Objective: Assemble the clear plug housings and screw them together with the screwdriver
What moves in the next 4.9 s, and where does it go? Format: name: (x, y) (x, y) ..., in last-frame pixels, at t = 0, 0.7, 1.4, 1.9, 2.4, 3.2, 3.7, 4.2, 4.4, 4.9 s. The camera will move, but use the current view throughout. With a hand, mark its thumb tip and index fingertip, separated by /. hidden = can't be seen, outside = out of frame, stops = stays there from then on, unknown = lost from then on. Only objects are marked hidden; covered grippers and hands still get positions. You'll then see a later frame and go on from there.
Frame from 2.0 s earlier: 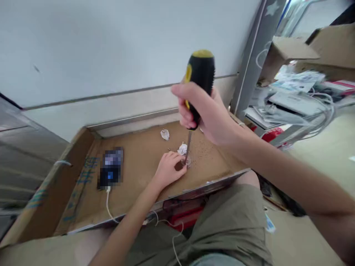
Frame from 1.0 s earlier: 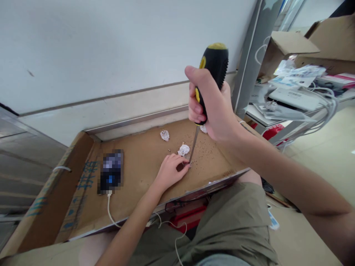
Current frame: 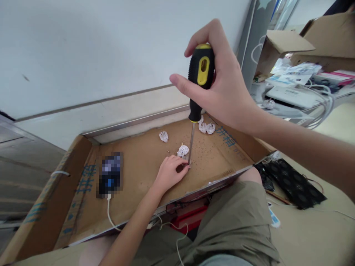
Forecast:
black and yellow screwdriver: (199, 92) (194, 100) (196, 99) (203, 104) (202, 104) (204, 99) (201, 92) (203, 89) (200, 88) (194, 91)
clear plug housing: (186, 164) (187, 164) (188, 165) (188, 166) (189, 168) (193, 168) (196, 152) (196, 152) (196, 152) (189, 159)
left hand: (188, 166)/(188, 166) (188, 166)/(188, 166) (187, 166)/(188, 166) (187, 167)/(188, 166) (187, 166)/(188, 165) (182, 166)/(183, 163) (102, 168)/(102, 167) unknown
right hand: (178, 77)/(189, 64) (183, 94)/(172, 82) (195, 103)/(180, 85) (183, 92)/(202, 75) (191, 102)/(202, 60) (194, 99)/(190, 64) (190, 95)/(186, 61) (192, 81)/(187, 67) (186, 102)/(177, 67) (183, 83)/(195, 75)

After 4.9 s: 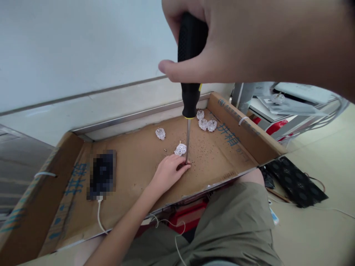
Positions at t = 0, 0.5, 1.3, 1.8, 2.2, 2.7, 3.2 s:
black and yellow screwdriver: (191, 81) (225, 63) (211, 155) stops
white plug base: (180, 149) (182, 148) (167, 145) stops
left hand: (190, 166)/(188, 167) (180, 157)/(185, 154) (93, 182)/(72, 176) (87, 190)/(72, 185) (89, 189)/(80, 182) (99, 179)/(87, 175) (100, 180)/(86, 176)

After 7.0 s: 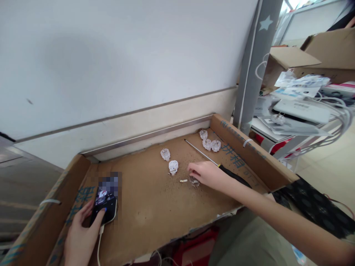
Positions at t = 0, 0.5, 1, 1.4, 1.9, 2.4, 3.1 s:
clear plug housing: (194, 180) (193, 178) (190, 169) (193, 165) (193, 167) (192, 168) (192, 163)
right hand: (188, 174)/(190, 172) (192, 188)/(190, 172) (190, 175)/(188, 163) (192, 171)/(190, 159) (192, 172)/(190, 165) (190, 174)/(190, 161) (192, 170)/(190, 158)

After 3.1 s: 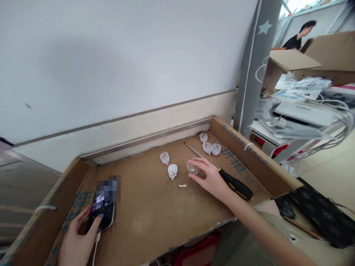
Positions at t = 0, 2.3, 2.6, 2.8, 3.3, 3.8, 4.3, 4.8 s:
small white fuse: (183, 185) (198, 166) (199, 165) (198, 168) hidden hidden hidden hidden
right hand: (192, 175)/(189, 162) (197, 168)/(199, 167) (197, 168)/(198, 165) (197, 169)/(198, 167) (196, 176)/(195, 168) (197, 175)/(193, 164) (193, 178)/(192, 165) (174, 178)/(175, 173)

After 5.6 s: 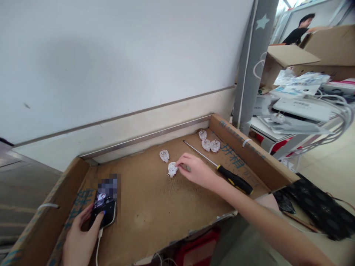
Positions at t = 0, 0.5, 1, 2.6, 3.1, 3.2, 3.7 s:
clear plug housing: (187, 168) (191, 168) (191, 166) (195, 167) (195, 168) stops
left hand: (102, 211)/(93, 204) (102, 210)/(93, 203) (102, 210)/(94, 204) (138, 192)/(121, 179) (198, 175)/(192, 163) (199, 177)/(193, 163) (202, 178)/(196, 164)
right hand: (181, 168)/(177, 168) (194, 167)/(188, 165) (189, 171)/(188, 164) (196, 169)/(193, 164) (198, 168)/(194, 163) (199, 168)/(193, 163) (201, 168)/(193, 164)

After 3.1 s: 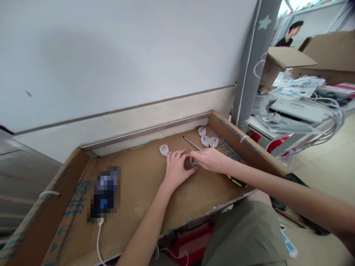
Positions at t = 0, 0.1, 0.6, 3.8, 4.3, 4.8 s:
clear plug housing: (194, 163) (194, 163) (195, 164) (203, 164) (200, 165) (199, 163)

